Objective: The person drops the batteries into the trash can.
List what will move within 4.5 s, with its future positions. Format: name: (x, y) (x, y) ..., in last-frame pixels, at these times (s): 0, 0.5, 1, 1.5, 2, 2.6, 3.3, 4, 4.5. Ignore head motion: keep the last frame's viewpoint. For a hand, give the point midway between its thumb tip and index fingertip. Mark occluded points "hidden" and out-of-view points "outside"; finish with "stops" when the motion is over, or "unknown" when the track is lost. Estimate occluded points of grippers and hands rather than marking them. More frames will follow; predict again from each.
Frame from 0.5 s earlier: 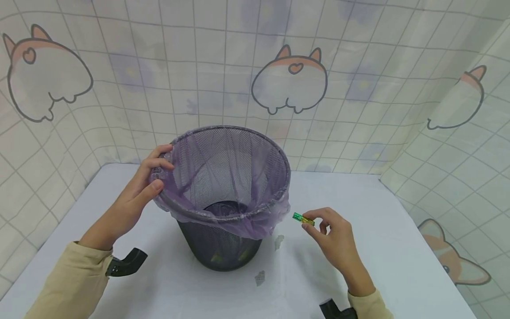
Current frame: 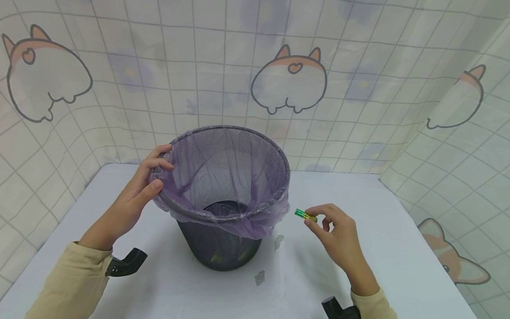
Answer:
green and yellow battery: (306, 215) (308, 211) (308, 207) (309, 204) (310, 199) (310, 194) (306, 188) (304, 184) (302, 180)
right hand: (304, 215) (306, 211) (306, 207) (308, 204) (309, 200) (309, 194) (305, 189) (304, 185) (301, 182)

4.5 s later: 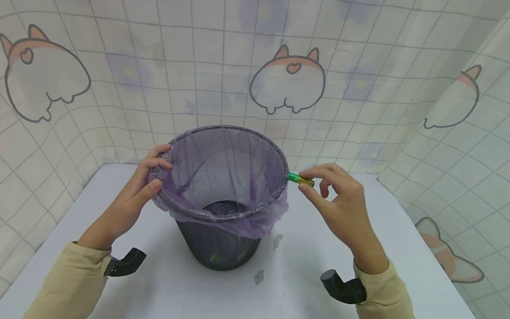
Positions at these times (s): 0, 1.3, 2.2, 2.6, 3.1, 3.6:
green and yellow battery: (300, 180) (289, 176) (283, 177) (278, 178) hidden hidden
right hand: (300, 182) (288, 178) (281, 176) (281, 174) (284, 174) (289, 174)

